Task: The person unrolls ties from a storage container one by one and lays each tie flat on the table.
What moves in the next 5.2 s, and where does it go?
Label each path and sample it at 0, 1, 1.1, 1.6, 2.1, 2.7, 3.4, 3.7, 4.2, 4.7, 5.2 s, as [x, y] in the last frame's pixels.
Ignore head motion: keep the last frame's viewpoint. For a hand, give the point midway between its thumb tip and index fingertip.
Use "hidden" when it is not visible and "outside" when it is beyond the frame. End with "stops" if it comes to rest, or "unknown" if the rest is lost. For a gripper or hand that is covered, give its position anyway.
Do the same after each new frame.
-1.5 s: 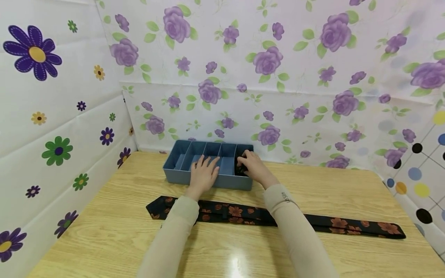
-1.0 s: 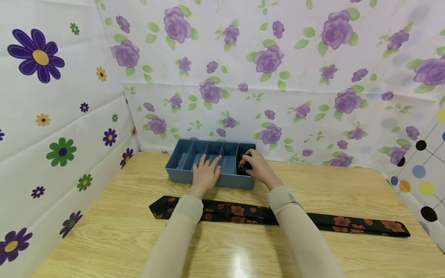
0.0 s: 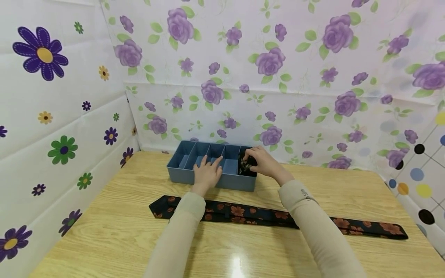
black tie with cream floral pattern: [246, 163] [251, 163] [252, 163] [253, 180] [255, 202] [251, 226] [248, 245] [244, 241] stops
right hand: [244, 163] [251, 160] [252, 161] [254, 176] [255, 196] [255, 220] [248, 236] [246, 232] [246, 230] [246, 230] [243, 233]

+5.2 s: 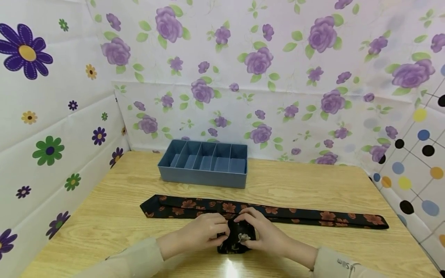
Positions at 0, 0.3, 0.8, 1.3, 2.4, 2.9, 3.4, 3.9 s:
black tie with cream floral pattern: [236, 237] [236, 237] [236, 237] [238, 238] [239, 239] [244, 240] [249, 240] [248, 241]
left hand: [226, 235] [224, 235] [220, 239] [220, 244] [226, 243] [233, 245] stops
right hand: [234, 229] [235, 229] [237, 228] [239, 229] [240, 235] [243, 238] [248, 238] [249, 236]

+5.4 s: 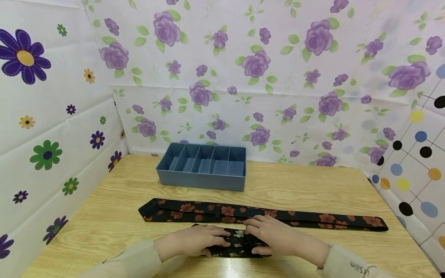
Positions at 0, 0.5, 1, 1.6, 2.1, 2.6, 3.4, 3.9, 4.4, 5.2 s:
left hand: [219, 248] [215, 248] [211, 247] [208, 245] [219, 247] [242, 249] [244, 248] [239, 247] [238, 247] [229, 247]
right hand: [245, 240] [243, 241] [247, 239] [249, 237] [252, 239] [253, 239] [264, 243] [264, 241] [265, 241] [261, 239]

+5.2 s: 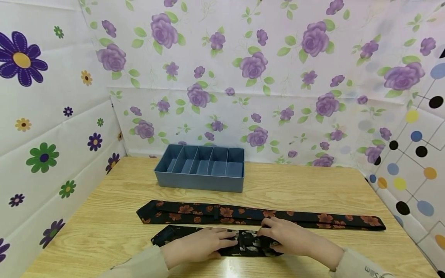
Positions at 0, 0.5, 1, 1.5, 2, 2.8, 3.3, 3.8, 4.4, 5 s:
black tie with cream floral pattern: [240, 242] [237, 242] [236, 242] [236, 242] [226, 238] [219, 234] stops
left hand: [228, 248] [224, 247] [222, 248] [232, 243] [242, 250] [245, 254] [247, 251] [245, 250] [247, 250] [252, 248]
right hand: [260, 240] [257, 239] [260, 240] [259, 239] [260, 239] [264, 241] [268, 242] [270, 242] [279, 243] [283, 245]

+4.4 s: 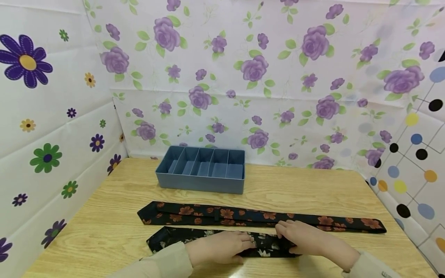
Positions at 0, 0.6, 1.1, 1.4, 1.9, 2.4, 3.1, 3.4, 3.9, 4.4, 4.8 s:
black tie with cream floral pattern: [220, 234] [219, 235] [217, 235] [218, 235] [217, 234] [210, 233] [207, 232] [206, 232] [207, 234] [210, 236] [211, 236]
left hand: [247, 252] [252, 250] [249, 251] [249, 249] [245, 249] [238, 248] [230, 246] [231, 246] [234, 251] [248, 252] [250, 253]

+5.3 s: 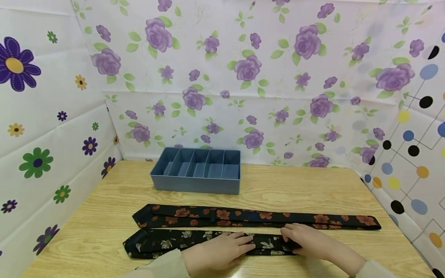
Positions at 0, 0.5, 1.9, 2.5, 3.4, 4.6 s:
black tie with cream floral pattern: [208, 236] [208, 236] [210, 234] [211, 234] [215, 235] [220, 237]
left hand: [246, 252] [245, 250] [242, 248] [247, 249] [268, 251] [280, 254]
right hand: [283, 247] [284, 247] [292, 248] [295, 247] [299, 246] [308, 246]

